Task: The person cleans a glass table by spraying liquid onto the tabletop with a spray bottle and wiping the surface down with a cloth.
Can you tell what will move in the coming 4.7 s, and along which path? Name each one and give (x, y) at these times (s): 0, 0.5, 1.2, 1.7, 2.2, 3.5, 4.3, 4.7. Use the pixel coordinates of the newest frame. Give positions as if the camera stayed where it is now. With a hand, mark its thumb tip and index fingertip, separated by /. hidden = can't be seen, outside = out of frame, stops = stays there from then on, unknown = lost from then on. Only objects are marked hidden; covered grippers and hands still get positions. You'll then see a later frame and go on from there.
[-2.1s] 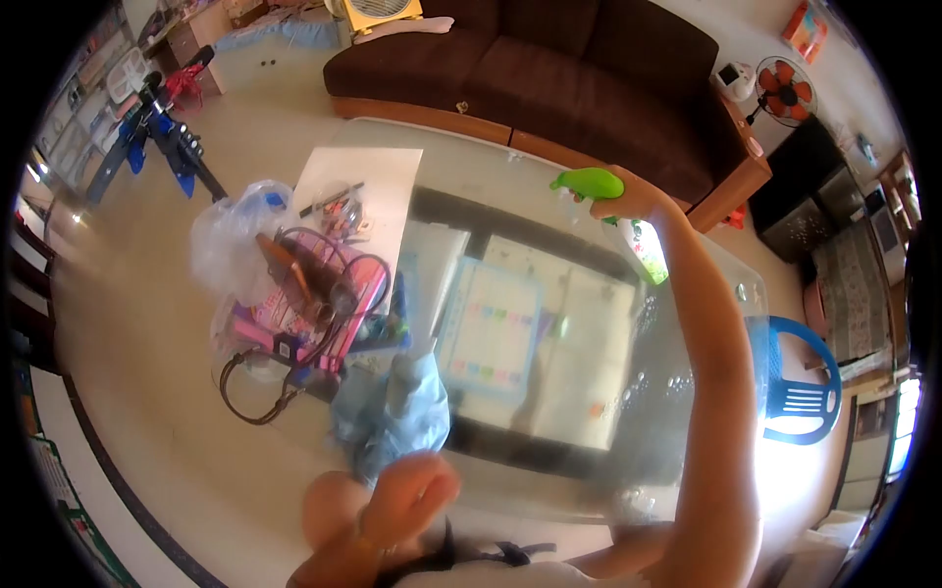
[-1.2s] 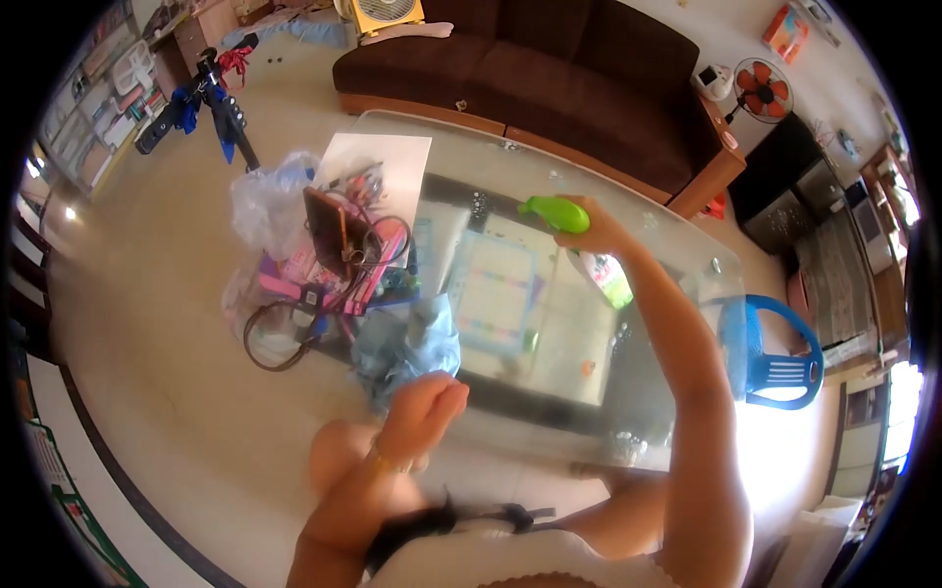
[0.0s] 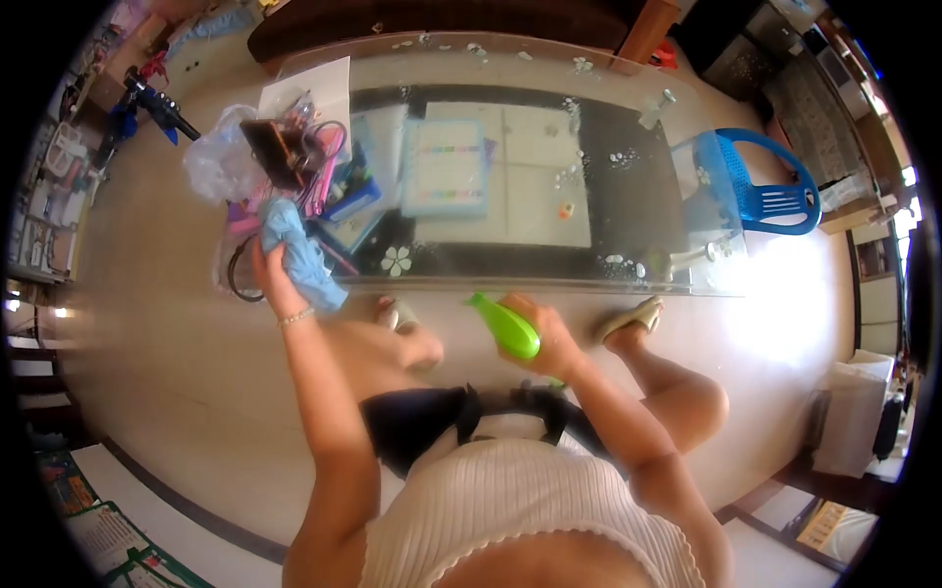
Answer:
spray bottle with green trigger head: (521, 341) (706, 320) (764, 322) (763, 231) (727, 306) (630, 399) (624, 416) (628, 360)
light blue cloth: (300, 256) (357, 229) (378, 218) (377, 210) (379, 218) (367, 233) stops
left hand: (276, 242)/(272, 226) (355, 232)/(343, 206) (379, 229)/(374, 202) (380, 227)/(374, 201) (387, 222)/(375, 197) (612, 377)/(585, 377) (585, 374)/(567, 410) (576, 334)/(568, 346)
right hand: (502, 345)/(496, 311) (696, 296)/(702, 269) (763, 297)/(765, 278) (760, 193)/(760, 186) (728, 291)/(735, 264) (600, 406)/(605, 374) (604, 419)/(609, 390) (623, 343)/(631, 342)

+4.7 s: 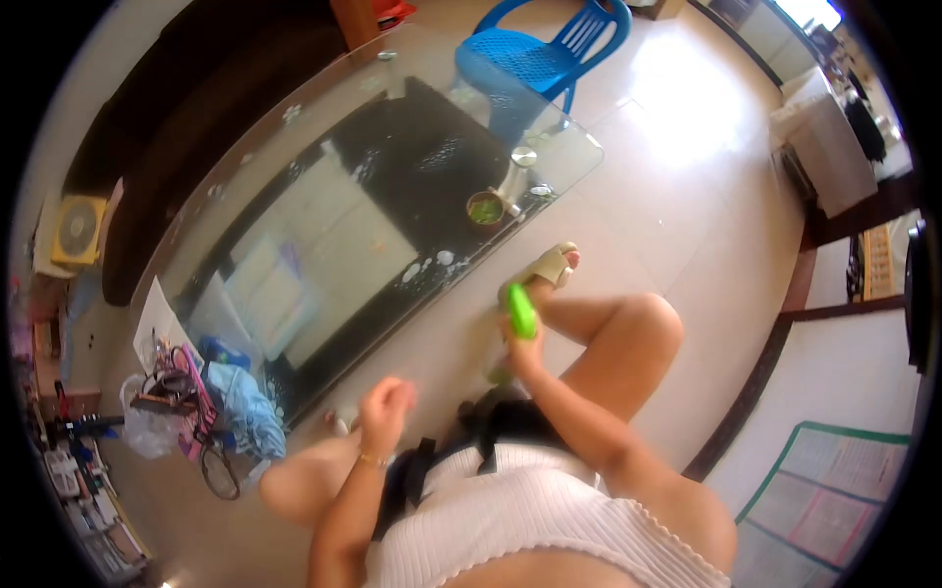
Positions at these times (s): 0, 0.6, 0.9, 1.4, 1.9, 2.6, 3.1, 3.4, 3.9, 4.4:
spray bottle with green trigger head: (515, 332) (550, 225) (544, 241) (541, 233) stops
light blue cloth: (247, 410) (247, 410) (247, 410) (247, 410) (247, 410) (240, 404) (303, 431) (315, 426) (405, 405) (479, 379)
small round cup with green contents: (484, 209) (484, 209) (484, 209) (475, 207) (443, 194) stops
left hand: (405, 384)/(410, 396) (343, 355)/(343, 360) (344, 355)/(343, 360) (344, 355)/(344, 361) (346, 354)/(345, 360) (237, 407)/(218, 406) (293, 429)/(265, 401) (303, 441)/(293, 401) (351, 420)/(380, 378) (459, 365)/(485, 362)
right hand: (499, 321)/(511, 311) (537, 216)/(554, 214) (523, 249)/(545, 250) (466, 218)/(492, 184) (439, 207)/(462, 171) (422, 344)/(433, 353) (334, 406)/(322, 400) (356, 389)/(353, 390) (408, 446)/(407, 434) (446, 301)/(439, 285)

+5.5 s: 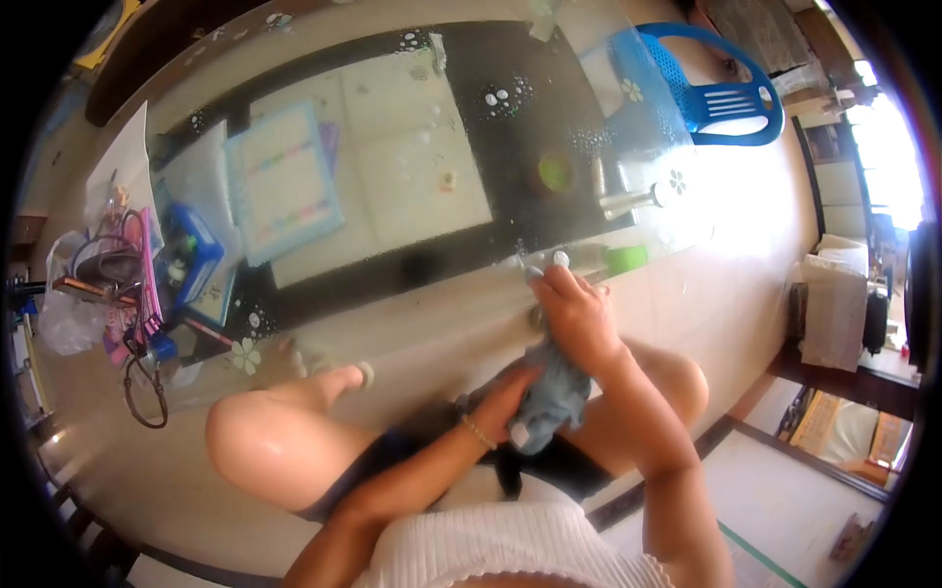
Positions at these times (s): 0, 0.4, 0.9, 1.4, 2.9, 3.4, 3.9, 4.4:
light blue cloth: (551, 379) (547, 372) (537, 391) (474, 415) (314, 431) (296, 449) (284, 401) (375, 440)
left hand: (537, 360)/(556, 360) (529, 357)/(555, 363) (521, 368)/(548, 374) (463, 375)/(496, 377) (319, 405)/(325, 390) (296, 415)/(304, 403) (318, 398)/(321, 380) (385, 401)/(395, 400)
right hand: (550, 292)/(536, 271) (539, 288)/(526, 267) (539, 304)/(522, 280) (431, 332)/(411, 309) (235, 359)/(217, 350) (225, 398)/(203, 393) (203, 333)/(189, 317) (290, 397)/(263, 389)

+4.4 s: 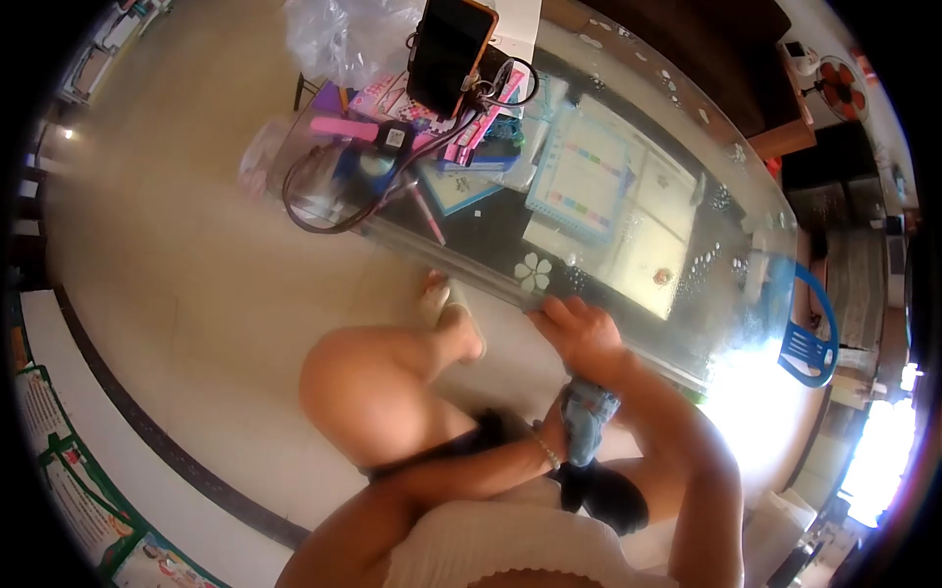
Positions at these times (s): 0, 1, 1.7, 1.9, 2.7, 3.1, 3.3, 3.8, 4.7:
light blue cloth: (586, 412) (476, 346) (489, 351) (496, 347) (590, 395) (590, 385) (614, 407) (605, 424) (621, 413)
left hand: (570, 388)/(588, 392) (459, 340)/(477, 326) (477, 342)/(494, 330) (470, 349)/(488, 338) (564, 378)/(573, 381) (567, 373)/(582, 382) (596, 396)/(602, 401) (588, 401)/(599, 409) (604, 397)/(615, 408)
right hand: (550, 335)/(532, 311) (492, 314)/(480, 295) (508, 322)/(492, 301) (512, 324)/(500, 301) (638, 377)/(636, 351) (637, 371)/(637, 348) (654, 383)/(655, 367) (645, 377)/(648, 355) (673, 371)/(679, 351)

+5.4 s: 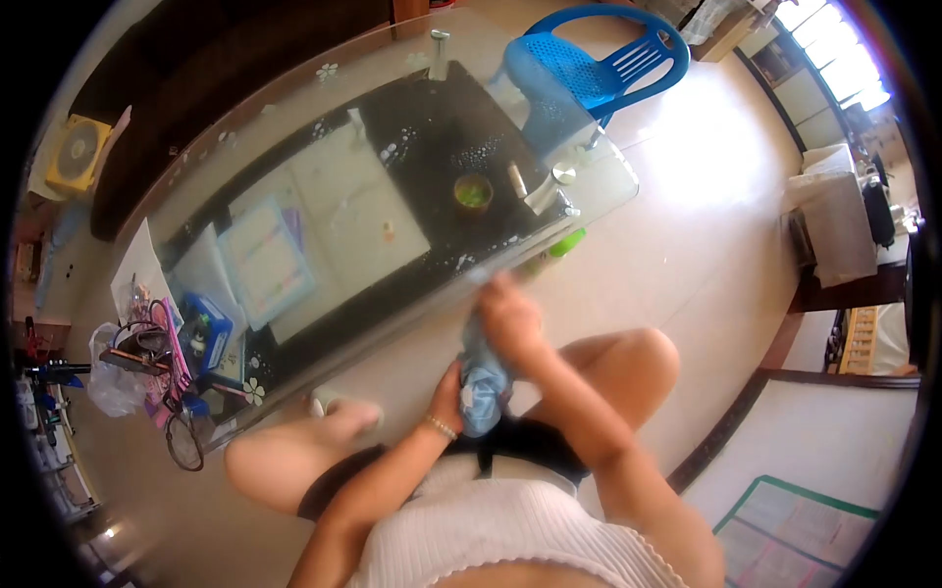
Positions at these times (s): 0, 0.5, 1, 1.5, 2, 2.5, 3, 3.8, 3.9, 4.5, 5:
light blue cloth: (483, 375) (484, 365) (480, 376) (469, 386) (475, 374) (502, 358) (514, 349) (490, 378) (491, 341) (484, 368) (487, 362)
left hand: (462, 357)/(497, 360) (456, 362)/(486, 368) (454, 374)/(483, 379) (448, 376)/(476, 377) (449, 374)/(475, 375) (476, 348)/(506, 353) (486, 344)/(518, 352) (470, 346)/(500, 343) stops
right hand: (490, 305)/(478, 287) (515, 292)/(504, 270) (500, 312)/(487, 295) (477, 322)/(464, 301) (502, 305)/(489, 283) (527, 285)/(518, 264) (539, 275)/(527, 255) (456, 312)/(441, 295) (503, 268)/(497, 245) (479, 303)/(462, 283) (485, 296)/(464, 275)

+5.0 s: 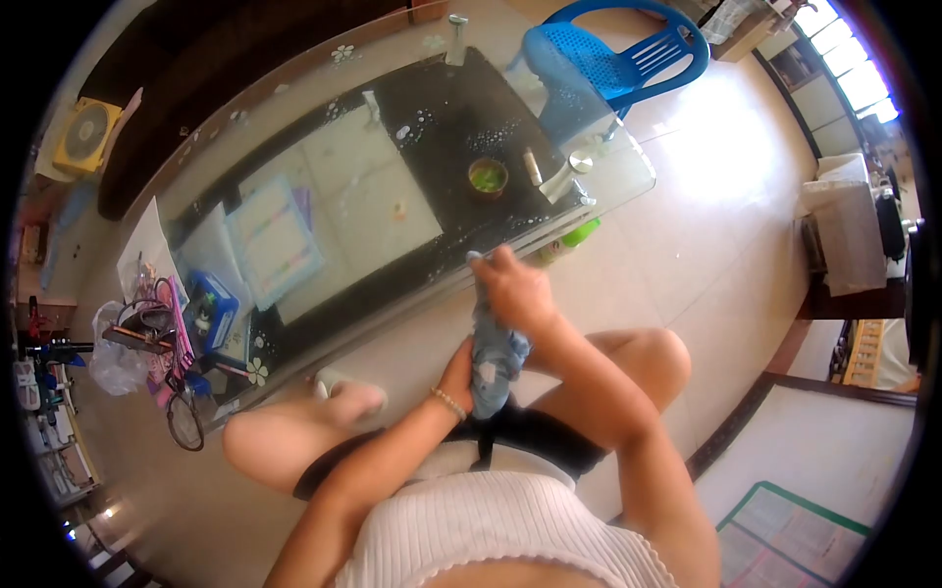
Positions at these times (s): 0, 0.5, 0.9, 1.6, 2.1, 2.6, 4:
light blue cloth: (496, 350) (494, 361) (515, 338) (526, 330) (525, 336) (522, 343) (572, 305)
left hand: (477, 335)/(507, 336) (477, 336)/(507, 339) (490, 336)/(522, 344) (497, 334)/(529, 341) (499, 337)/(531, 347) (499, 334)/(531, 342) (561, 286)/(587, 298)
right hand: (496, 281)/(476, 259) (484, 300)/(465, 279) (544, 275)/(532, 250) (558, 267)/(550, 239) (552, 275)/(541, 249) (545, 281)/(534, 256) (590, 246)/(581, 221)

